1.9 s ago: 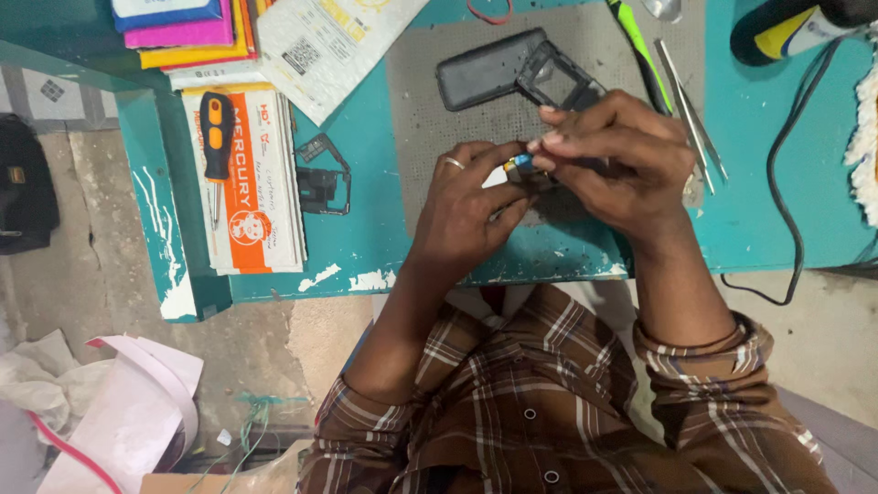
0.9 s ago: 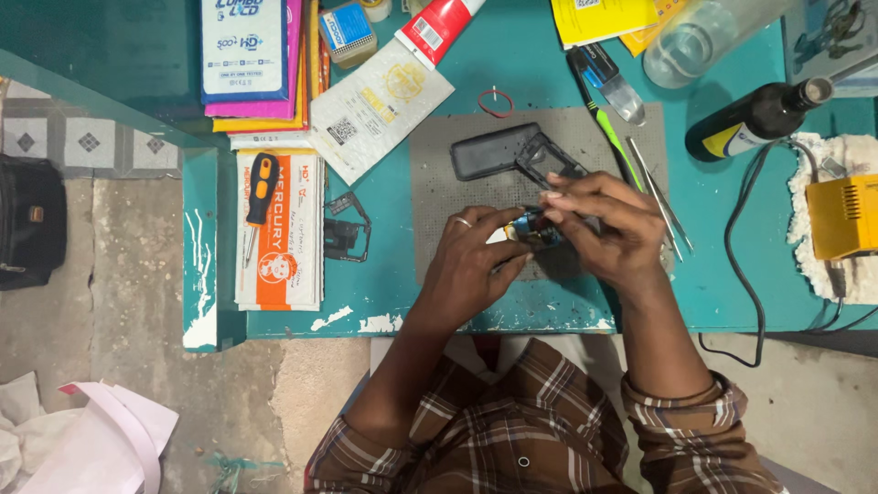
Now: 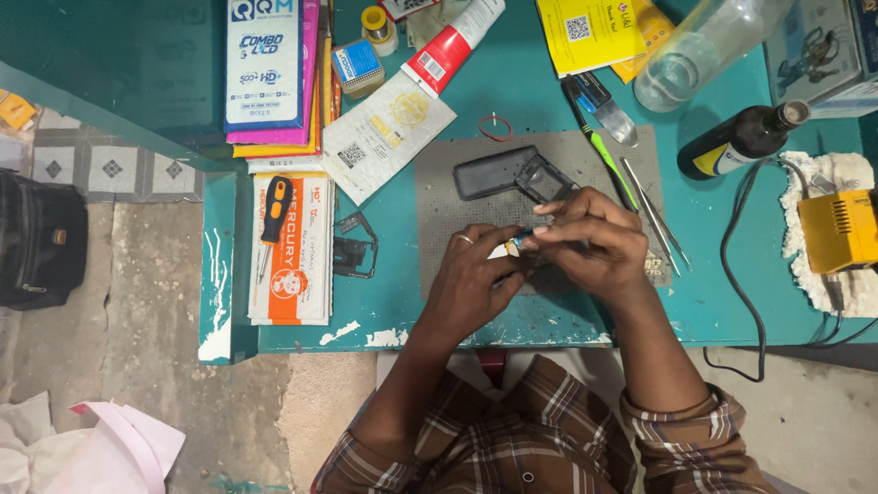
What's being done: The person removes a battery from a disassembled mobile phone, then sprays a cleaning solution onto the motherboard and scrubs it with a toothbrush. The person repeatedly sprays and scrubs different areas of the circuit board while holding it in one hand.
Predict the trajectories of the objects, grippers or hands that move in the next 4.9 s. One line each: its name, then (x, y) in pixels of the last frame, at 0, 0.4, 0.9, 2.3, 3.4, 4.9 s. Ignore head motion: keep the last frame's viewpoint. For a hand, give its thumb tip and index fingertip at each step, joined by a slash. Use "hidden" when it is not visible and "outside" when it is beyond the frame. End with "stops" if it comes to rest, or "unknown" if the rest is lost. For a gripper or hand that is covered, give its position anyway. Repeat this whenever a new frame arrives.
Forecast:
red precision screwdriver: (539, 232) (544, 232) (551, 236) (553, 222) (554, 225) (565, 217)
right hand: (526, 244)/(537, 232) (527, 250)/(544, 230) (531, 247)/(550, 235) (541, 231)/(552, 219) (535, 247)/(554, 227) (557, 229)/(578, 216)

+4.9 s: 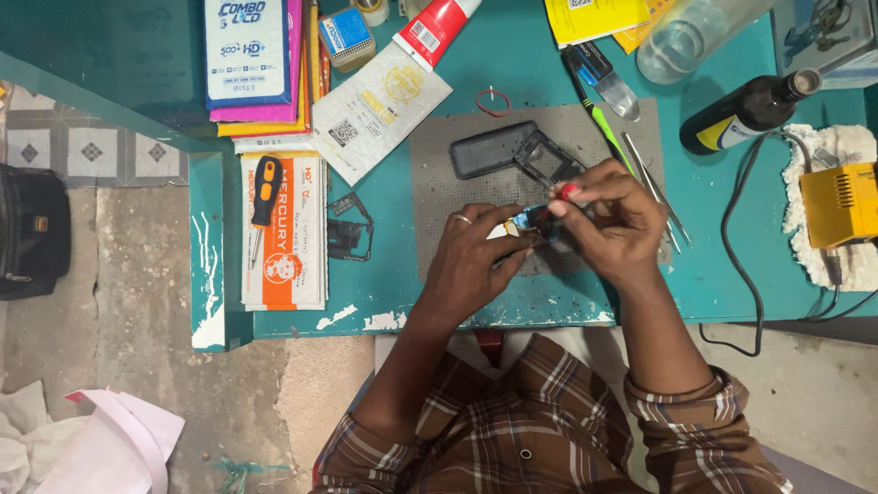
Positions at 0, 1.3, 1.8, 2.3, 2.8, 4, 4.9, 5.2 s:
blue phone housing: (521, 221) (520, 219) (520, 220) (522, 219) (523, 216) (522, 223) (472, 159) (457, 153)
phone circuit board with screen: (503, 229) (501, 227) (503, 228) (503, 224) (502, 223) (496, 227) (470, 172) (455, 167)
red precision screwdriver: (564, 195) (553, 200) (559, 203) (552, 209) (575, 218) (636, 198) (649, 216) (660, 206)
left hand: (527, 257)/(531, 242) (526, 259)/(526, 244) (523, 258)/(526, 240) (526, 255)/(526, 237) (522, 255)/(524, 237) (518, 254)/(524, 236) (446, 140)/(480, 135) (429, 138)/(463, 127)
right hand: (556, 208)/(577, 194) (543, 208)/(548, 198) (534, 220)/(548, 200) (558, 205)/(558, 181) (543, 210)/(564, 201) (635, 198)/(677, 171) (636, 207)/(664, 193) (635, 201)/(664, 202)

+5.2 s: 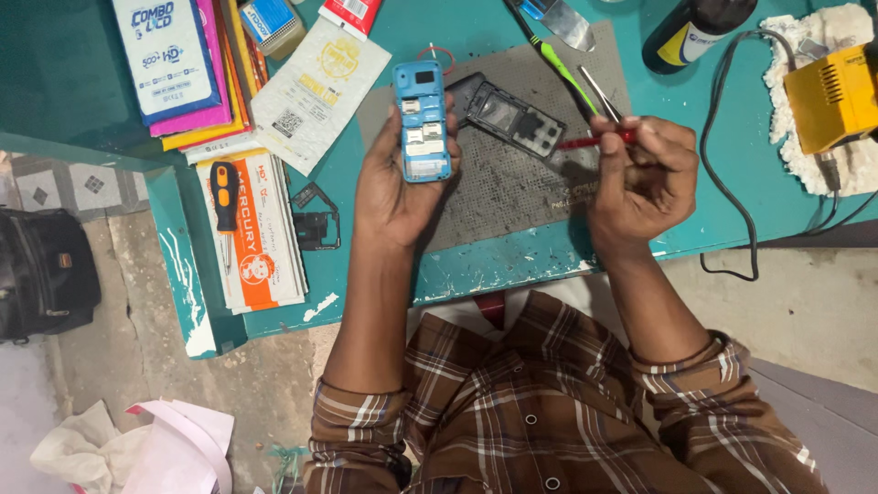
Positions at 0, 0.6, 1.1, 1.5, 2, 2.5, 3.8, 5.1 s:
blue phone housing: (423, 121) (451, 134) (479, 183) (481, 185) (483, 184) (489, 185) (498, 195) (500, 196)
phone circuit board with screen: (424, 136) (450, 149) (484, 191) (485, 193) (483, 198) (492, 189) (492, 206) (492, 206)
red precision screwdriver: (593, 141) (472, 108) (593, 125) (568, 147) stops
metal tweezers: (601, 96) (601, 96) (601, 96) (601, 96) (601, 96) (618, 114) (635, 151) (642, 169)
left hand: (391, 110)/(424, 92) (422, 118)/(455, 105) (492, 213)/(486, 198) (493, 216)/(492, 197) (494, 217)/(493, 197) (497, 216)/(495, 187) (501, 228)/(510, 210) (507, 228)/(512, 206)
right hand: (612, 136)/(641, 131) (498, 121)/(515, 112) (584, 131)/(600, 118) (516, 181)/(529, 160) (504, 181)/(514, 177) (610, 133)/(625, 119) (597, 162)/(633, 133) (606, 166)/(638, 156)

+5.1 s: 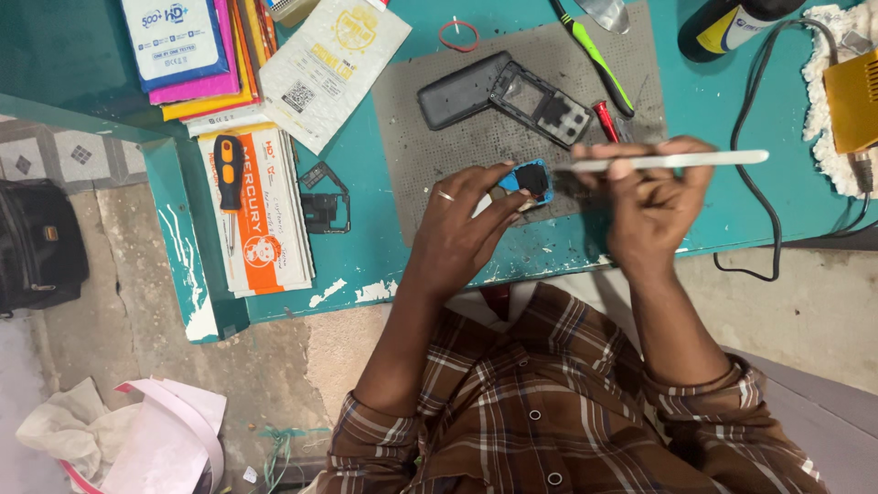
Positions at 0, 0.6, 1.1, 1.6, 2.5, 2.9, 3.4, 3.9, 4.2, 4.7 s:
blue phone housing: (512, 184) (512, 185) (513, 184) (515, 186) (518, 202) (511, 204) (508, 200) (495, 189) (487, 191) (526, 191)
phone circuit board with screen: (503, 193) (505, 198) (504, 198) (506, 197) (510, 191) (503, 190) (500, 187) (464, 161) (418, 154) (422, 156)
red precision screwdriver: (608, 126) (608, 126) (608, 126) (608, 126) (608, 126) (608, 126) (643, 111) (644, 118) (654, 120) (654, 120)
metal tweezers: (664, 162) (625, 156) (584, 197) (540, 89) (644, 79) (690, 98) (660, 105) (685, 117) stops
left hand: (518, 217)/(524, 195) (518, 220)/(523, 199) (522, 219)/(530, 197) (524, 218)/(533, 198) (518, 217)/(518, 182) (512, 209)/(503, 159) (505, 200)/(498, 169) (469, 168)/(458, 134) (395, 143)/(416, 126) (389, 143)/(419, 123)
right hand: (624, 157)/(659, 148) (576, 161)/(611, 138) (545, 188)/(566, 172) (529, 135)/(536, 65) (639, 133)/(653, 116) (669, 142)/(679, 128) (672, 137)/(678, 122) (649, 138)/(664, 134) (518, 217)/(519, 193) (537, 226)/(551, 208)

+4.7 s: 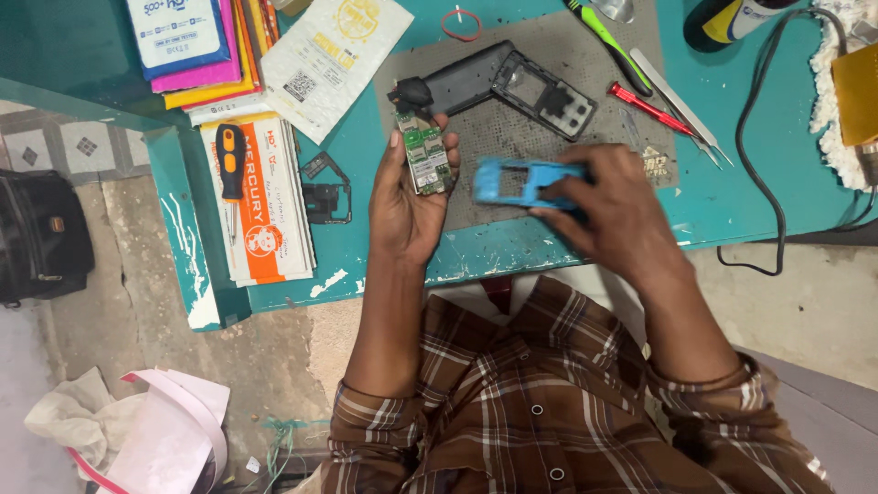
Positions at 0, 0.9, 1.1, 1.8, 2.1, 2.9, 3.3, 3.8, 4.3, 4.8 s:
blue phone housing: (528, 184) (635, 99) stops
phone circuit board with screen: (424, 148) (482, 168) (494, 161) (496, 170) (504, 165) (515, 149) stops
left hand: (392, 135)/(422, 115) (477, 151)/(465, 124) (490, 154)/(482, 132) (488, 147)/(481, 142) (488, 140)/(482, 135) (472, 140)/(457, 121) (470, 142)/(459, 123) (528, 204)/(493, 157) (530, 200)/(515, 152) (530, 198)/(514, 146)
right hand: (539, 219)/(553, 201) (493, 203)/(500, 164) (506, 186)/(507, 152) (517, 187)/(510, 158) (527, 185)/(514, 149) (549, 159)/(524, 136) (547, 159)/(525, 136) (545, 159)/(525, 136) (549, 164)/(526, 137) (551, 167)/(531, 134)

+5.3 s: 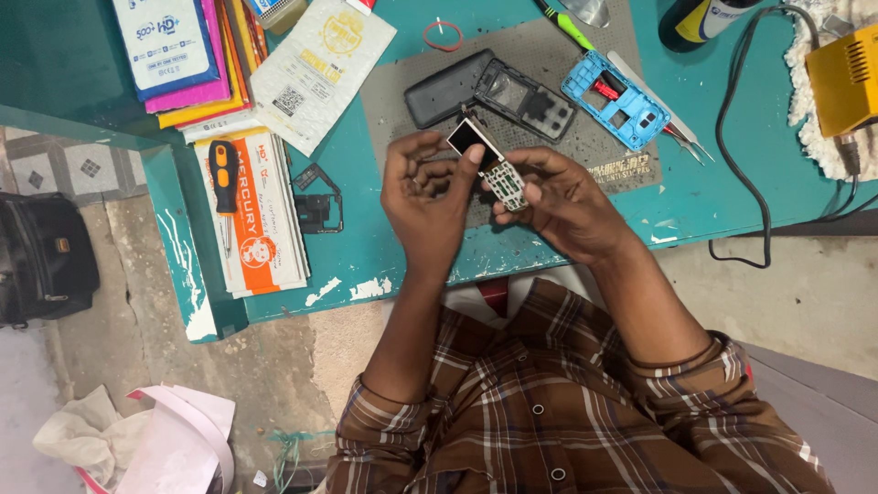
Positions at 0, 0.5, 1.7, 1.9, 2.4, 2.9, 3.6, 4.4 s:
phone circuit board with screen: (490, 165) (486, 169) (477, 188) (483, 188) (490, 190) (484, 181) (488, 178) (485, 191)
left hand: (474, 153)/(441, 135) (479, 175)/(461, 163) (444, 183)/(455, 141) (451, 182)/(465, 144) (461, 183)/(477, 145) (448, 173)/(455, 135) (448, 177)/(457, 133) (455, 177)/(477, 153)
right hand: (530, 188)/(508, 160) (499, 209)/(497, 178) (528, 212)/(519, 209) (528, 210)/(521, 210) (539, 201)/(539, 210) (533, 208)/(526, 220) (525, 211)/(522, 219) (547, 176)/(554, 162)

